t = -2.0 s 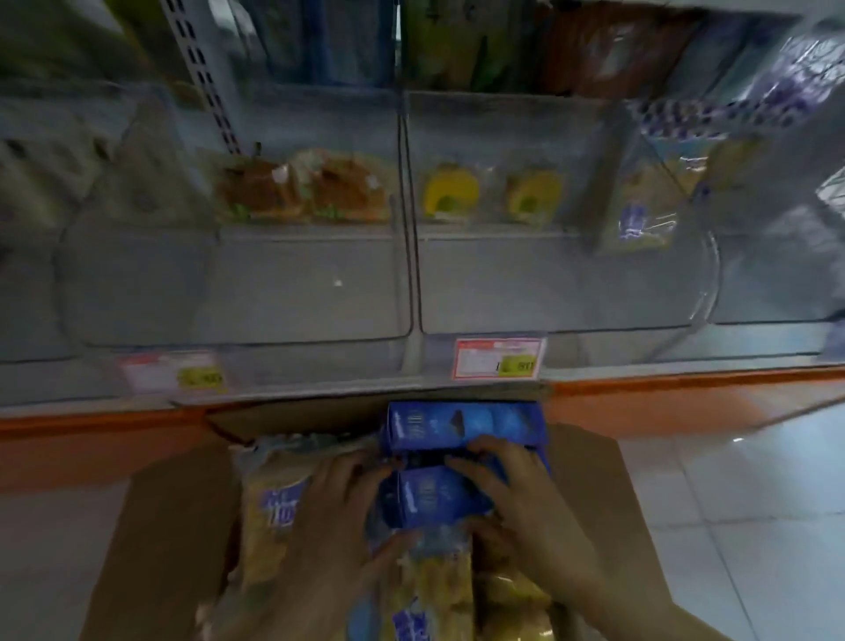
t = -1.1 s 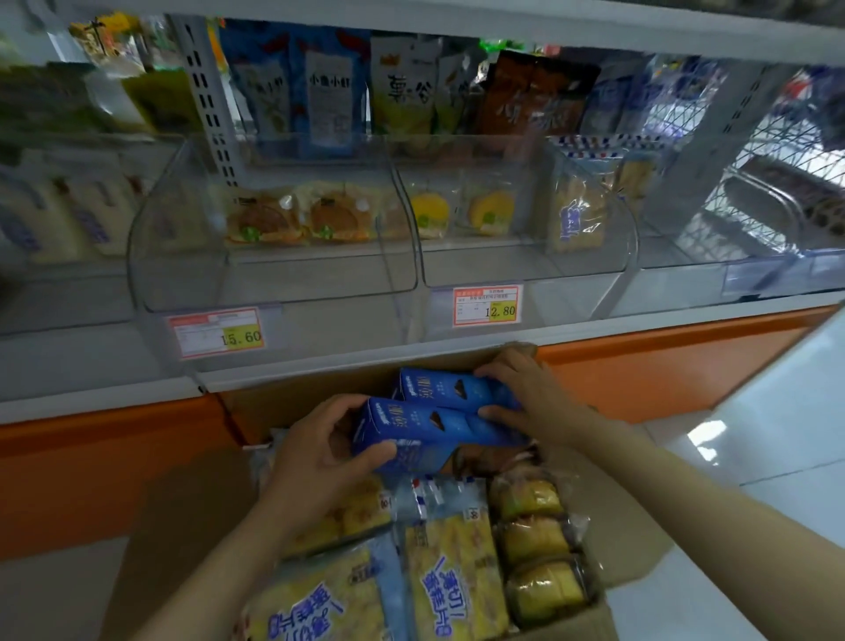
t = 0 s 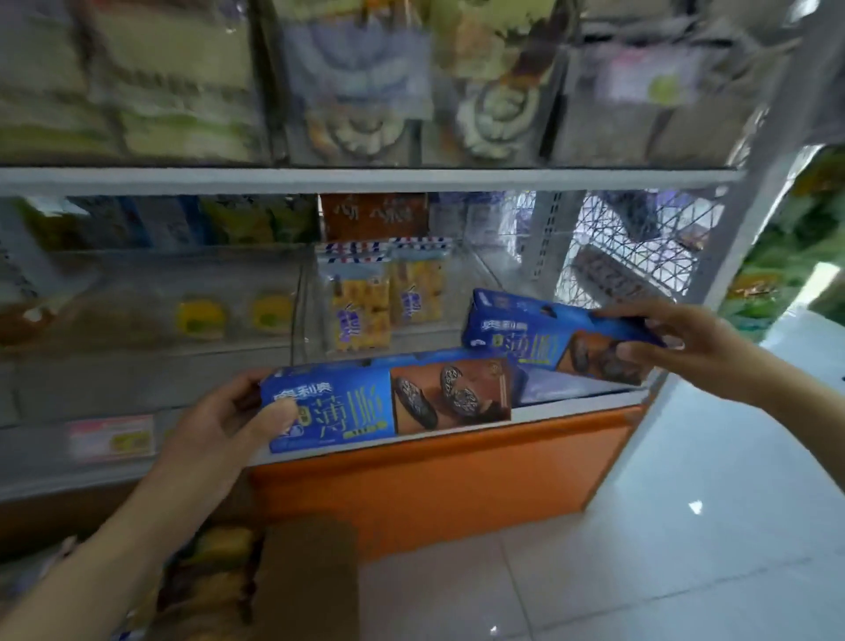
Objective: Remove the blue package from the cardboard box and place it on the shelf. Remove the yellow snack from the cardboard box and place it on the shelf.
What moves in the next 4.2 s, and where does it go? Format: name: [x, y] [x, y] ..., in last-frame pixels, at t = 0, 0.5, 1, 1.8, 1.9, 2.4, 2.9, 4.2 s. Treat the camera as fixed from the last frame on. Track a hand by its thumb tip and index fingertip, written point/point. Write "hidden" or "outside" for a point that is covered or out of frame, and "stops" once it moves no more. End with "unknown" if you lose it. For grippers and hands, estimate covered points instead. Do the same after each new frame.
blue cookie box: [389, 400] [456, 338] [520, 319] [599, 319] [574, 318] stops
blue cookie box: [561, 338] [598, 331] [578, 353] stops
yellow snack packet: hidden hidden hidden hidden hidden [102, 600] [75, 614] [69, 561]
left hand: [300, 400]/[289, 378] [411, 334]/[400, 325] [485, 312]/[468, 294] [512, 392]/[512, 325] [462, 395]/[475, 346] outside/[58, 608] outside outside
right hand: [619, 354]/[596, 318] [641, 334]/[618, 312] [653, 283]/[628, 247] [626, 325]/[619, 282] [589, 320]/[585, 281] outside/[176, 623] [73, 611]/[107, 582] [106, 523]/[114, 529]

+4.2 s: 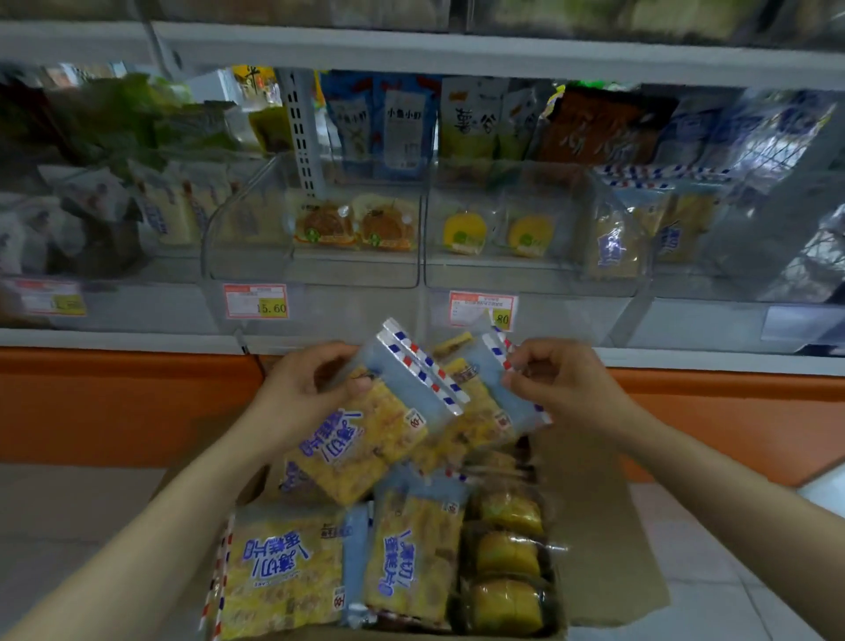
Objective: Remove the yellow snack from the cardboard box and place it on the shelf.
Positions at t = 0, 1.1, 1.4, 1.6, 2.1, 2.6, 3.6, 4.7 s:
bunch of yellow snack packets: [370, 423] [691, 262] [692, 249] [764, 205] [681, 248] [669, 275] [669, 275] hidden
yellow snack packet: [478, 400] [660, 244] [659, 253] [792, 226] [792, 226] hidden hidden hidden
bunch of yellow snack packets: [413, 551] [413, 551] [413, 551] [413, 551] [413, 551] [413, 551] [403, 514] [692, 282]
yellow snack packet: hidden hidden hidden hidden hidden [498, 426] [427, 425] [724, 263]
left hand: [371, 380]/[376, 360] [653, 222]/[626, 219] [655, 210]/[628, 213] [698, 175]/[661, 188] [672, 278]/[660, 216] [497, 348]/[497, 340] [385, 468]/[375, 460] [679, 215]/[657, 199]
right hand: [503, 378]/[509, 384] [660, 196]/[658, 194] [663, 189]/[657, 174] [817, 169]/[733, 154] [685, 243]/[678, 219] [650, 270]/[636, 269] [438, 422]/[438, 422] [710, 225]/[711, 191]

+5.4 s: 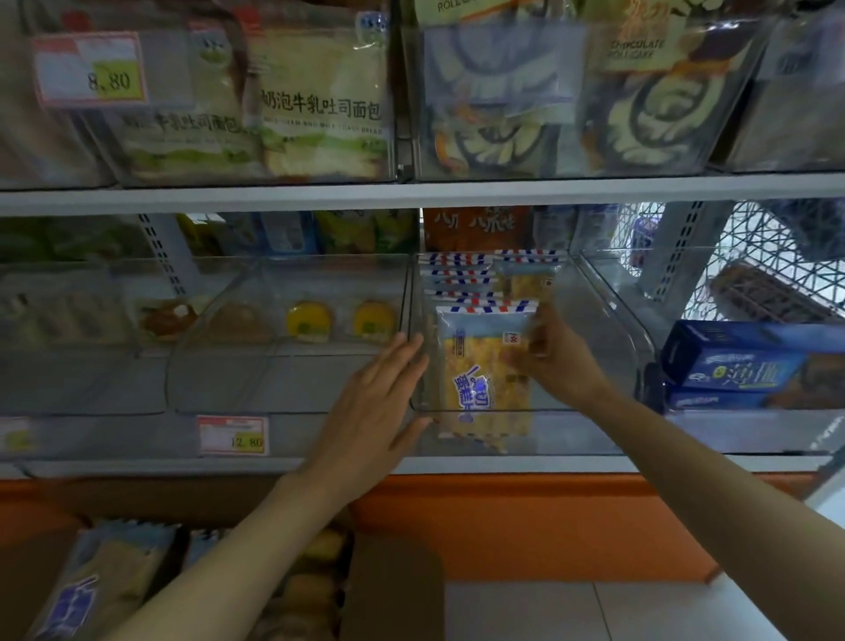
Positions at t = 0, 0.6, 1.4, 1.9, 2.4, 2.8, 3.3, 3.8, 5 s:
bunch of yellow snack packets: [485, 370] [462, 384] [466, 398] stops
bunch of yellow snack packets: hidden hidden outside outside outside [122, 518] [336, 438] [475, 374] [546, 275]
yellow snack packet: hidden hidden outside outside outside [352, 408] [485, 368] hidden hidden
left hand: [435, 413]/[427, 345] [425, 422]/[419, 347] outside/[40, 636] outside/[3, 619] outside [117, 486]/[122, 463] [330, 409]/[323, 386] [466, 341]/[446, 318] [523, 249]/[499, 217]
right hand: [503, 352]/[518, 309] [477, 368]/[488, 296] outside [69, 594]/[68, 608] [111, 605]/[113, 599] [400, 363]/[392, 369] [480, 335]/[469, 325] [501, 388]/[516, 301] [580, 389]/[597, 339]

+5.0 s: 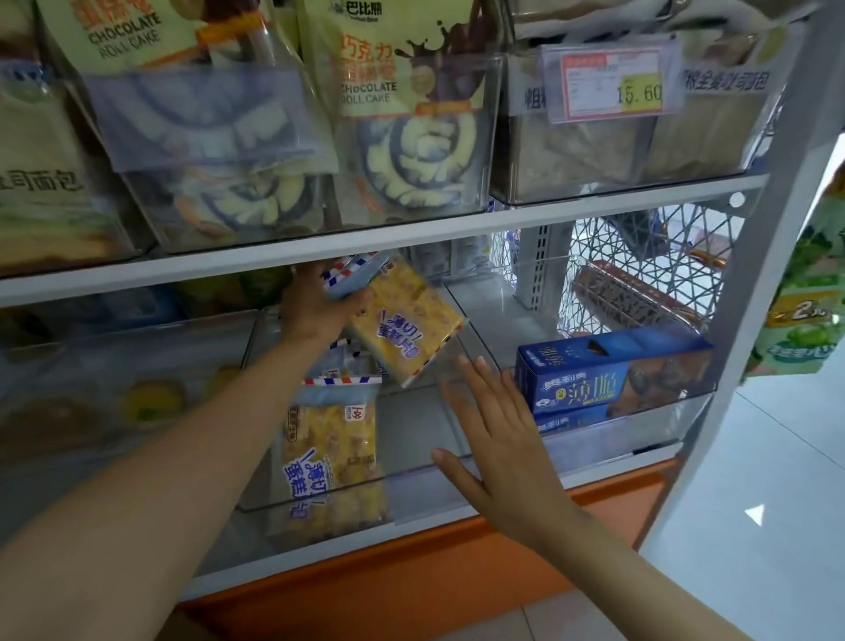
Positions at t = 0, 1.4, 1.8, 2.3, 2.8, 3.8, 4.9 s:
bunch of yellow snack packets: [396, 315] [399, 378] [388, 393] stops
yellow snack packet: outside outside outside outside outside outside [165, 505]
yellow snack packet: outside outside outside outside outside outside [417, 354]
left hand: [369, 291]/[341, 260] [385, 320]/[382, 301] outside outside outside outside [150, 499]/[141, 416]
right hand: [434, 440]/[447, 379] [428, 434]/[434, 383] outside outside outside outside [448, 317]/[442, 264]

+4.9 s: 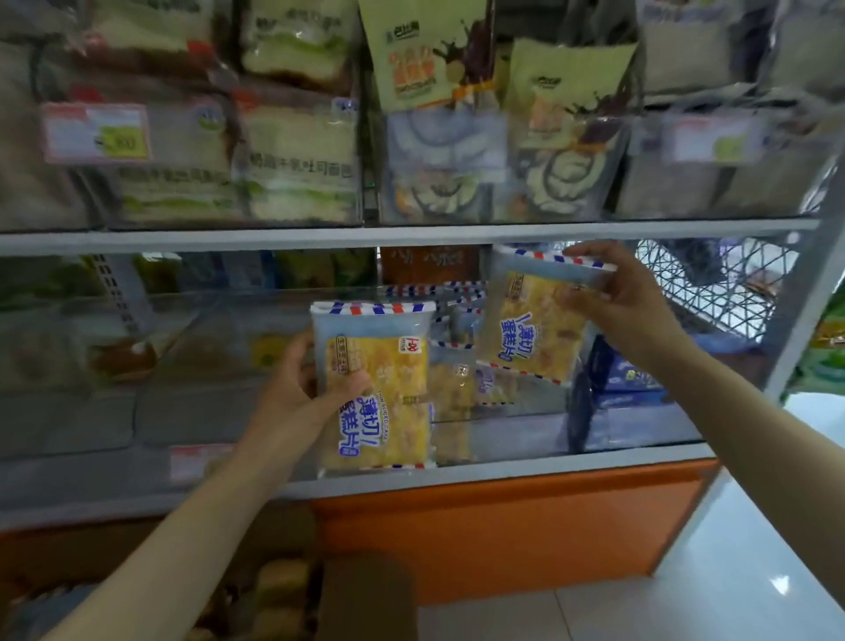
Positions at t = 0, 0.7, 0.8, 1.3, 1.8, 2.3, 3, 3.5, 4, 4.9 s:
yellow snack packet: [375, 387] [407, 378] [408, 376] [475, 328] [510, 367] [500, 372] hidden hidden hidden hidden
yellow snack packet: [539, 317] [511, 346] [509, 356] [527, 371] hidden hidden hidden hidden hidden hidden
yellow snack packet: hidden hidden hidden hidden hidden [71, 584] outside [34, 631] [445, 351] [500, 380]
left hand: [366, 381]/[341, 335] [399, 367]/[372, 333] [400, 364]/[376, 332] [466, 327]/[442, 294] [466, 392]/[453, 356] [389, 401]/[392, 368] outside outside [330, 481]/[335, 417] [276, 502]/[296, 458]
right hand: [559, 297]/[568, 255] [529, 313]/[519, 289] [517, 322]/[507, 299] [515, 288]/[512, 263] [535, 342]/[516, 287] [432, 372]/[425, 335] outside/[75, 601] [97, 590]/[81, 565] [478, 340]/[477, 318] [373, 451]/[362, 441]

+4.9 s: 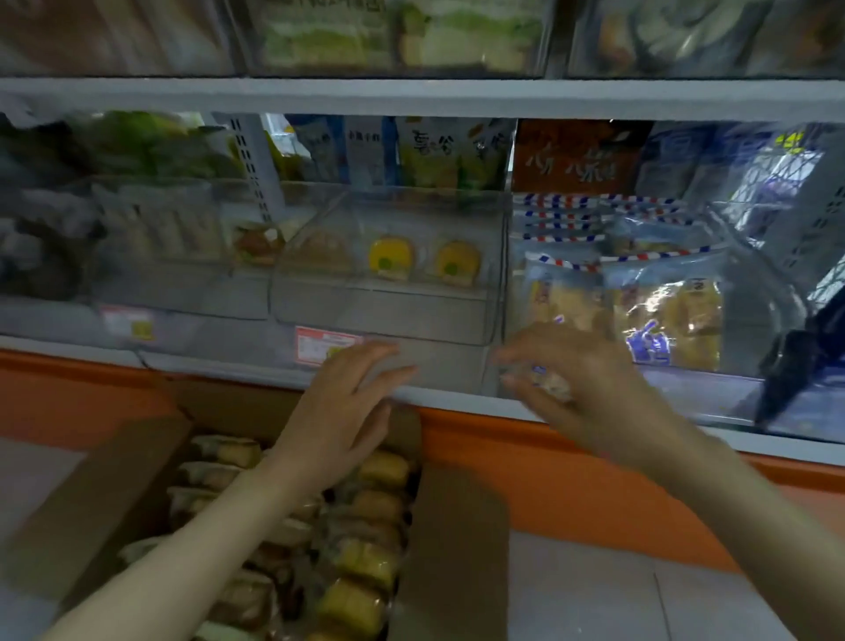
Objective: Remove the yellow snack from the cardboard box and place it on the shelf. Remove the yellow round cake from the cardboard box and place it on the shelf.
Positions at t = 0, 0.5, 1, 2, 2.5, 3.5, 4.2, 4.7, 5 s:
wrapped yellow round cake: [364, 559] [364, 559] [311, 522] [191, 306] [239, 281] [379, 266] [357, 280] stops
wrapped yellow round cake: [353, 605] [353, 605] [346, 601] [366, 265] [381, 257] hidden [364, 252] stops
wrapped yellow round cake: hidden hidden hidden [352, 534] [352, 534] [352, 534] [352, 534] [321, 532] [259, 455]
wrapped yellow round cake: [375, 506] [375, 506] [375, 506] [375, 506] [375, 506] [375, 506] [375, 506] [373, 507] [363, 491]
left hand: [390, 401]/[413, 363] [334, 549]/[350, 518] [285, 491]/[276, 495] [148, 273]/[147, 267] [188, 248]/[197, 243] [291, 296]/[291, 235] [306, 477]/[315, 463] [315, 503]/[306, 508] [231, 423]/[228, 429]
right hand: [507, 372]/[492, 359] [377, 550]/[377, 537] [356, 613]/[355, 574] [386, 256]/[393, 239] [391, 249]/[399, 241] [384, 260]/[393, 245] [346, 437]/[342, 431] [382, 521]/[387, 487] [367, 480]/[361, 471]

